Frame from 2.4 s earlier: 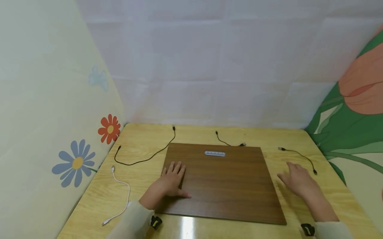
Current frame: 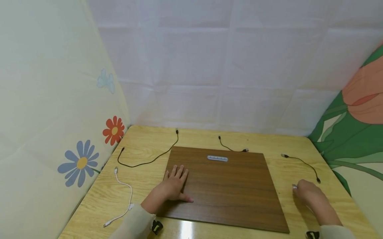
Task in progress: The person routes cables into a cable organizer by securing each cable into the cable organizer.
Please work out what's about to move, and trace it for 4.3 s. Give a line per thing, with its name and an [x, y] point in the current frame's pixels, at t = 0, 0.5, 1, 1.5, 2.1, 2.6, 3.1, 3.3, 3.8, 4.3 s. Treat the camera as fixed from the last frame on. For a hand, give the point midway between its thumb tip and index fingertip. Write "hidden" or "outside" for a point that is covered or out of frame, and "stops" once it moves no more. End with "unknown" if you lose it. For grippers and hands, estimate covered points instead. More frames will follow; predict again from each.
short white USB cable: hidden [289, 173] [279, 161] [274, 166] [253, 169] [246, 171] [237, 173] [235, 174] [232, 177] [228, 176]

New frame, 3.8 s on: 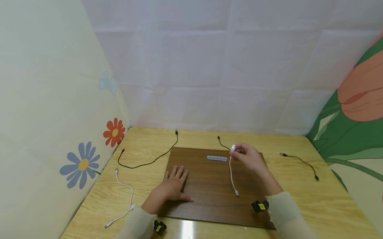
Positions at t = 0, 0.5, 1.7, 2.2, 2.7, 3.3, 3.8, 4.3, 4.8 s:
short white USB cable: [231, 173] [227, 172] [221, 170] [220, 168] [221, 169] [222, 170] [222, 171] [225, 172] [225, 172]
left hand: [192, 186] [192, 186] [223, 178] [224, 177] [222, 181] [223, 185] [221, 186] [224, 188] [225, 188]
right hand: [234, 152] [230, 153] [224, 151] [223, 150] [223, 150] [225, 153] stops

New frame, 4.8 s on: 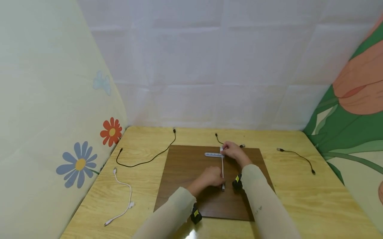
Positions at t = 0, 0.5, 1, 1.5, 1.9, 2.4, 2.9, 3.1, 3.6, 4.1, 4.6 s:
left hand: [223, 184] [223, 186] [225, 186] [224, 184] [207, 176] [191, 177] unknown
right hand: [223, 152] [223, 152] [224, 150] [225, 150] [226, 149] [226, 149] [225, 148] [226, 148] [253, 143] [266, 147] [278, 149]

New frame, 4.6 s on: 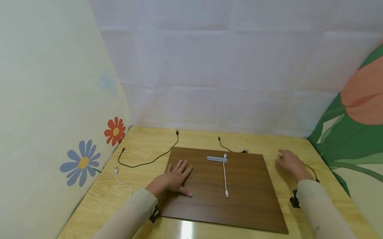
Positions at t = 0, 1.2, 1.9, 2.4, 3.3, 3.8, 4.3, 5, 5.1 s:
short black USB cable: [309, 167] [301, 167] [291, 153] [265, 148] [237, 156] [226, 161] [220, 160] [220, 166] [220, 166]
right hand: [282, 156] [287, 159] [280, 140] [264, 136] [240, 142] [228, 145] [223, 146] [224, 147] [224, 149]

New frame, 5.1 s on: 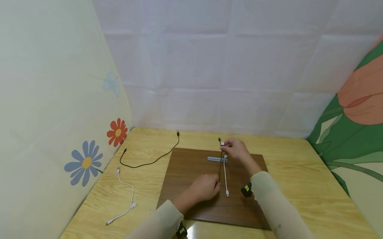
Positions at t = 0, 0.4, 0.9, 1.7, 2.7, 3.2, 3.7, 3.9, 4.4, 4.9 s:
short black USB cable: [220, 165] [221, 169] [221, 170] [221, 170] [222, 171] stops
left hand: [219, 188] [221, 191] [222, 190] [222, 190] [223, 191] [221, 191] [197, 183] [193, 183] stops
right hand: [224, 149] [224, 154] [223, 156] [222, 156] [222, 158] [231, 152] [243, 151] [246, 152] stops

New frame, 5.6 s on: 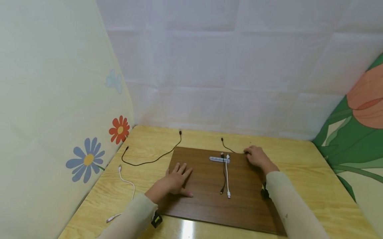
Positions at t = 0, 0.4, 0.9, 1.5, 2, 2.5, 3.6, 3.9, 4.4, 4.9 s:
short black USB cable: [232, 151] [232, 151] [235, 150] [234, 142] [228, 146] [222, 151] [216, 157] [212, 161] [206, 167] [207, 168]
right hand: [248, 154] [248, 154] [245, 140] [240, 125] [237, 127] [230, 132] [223, 140] [221, 142] [217, 145] [218, 147]

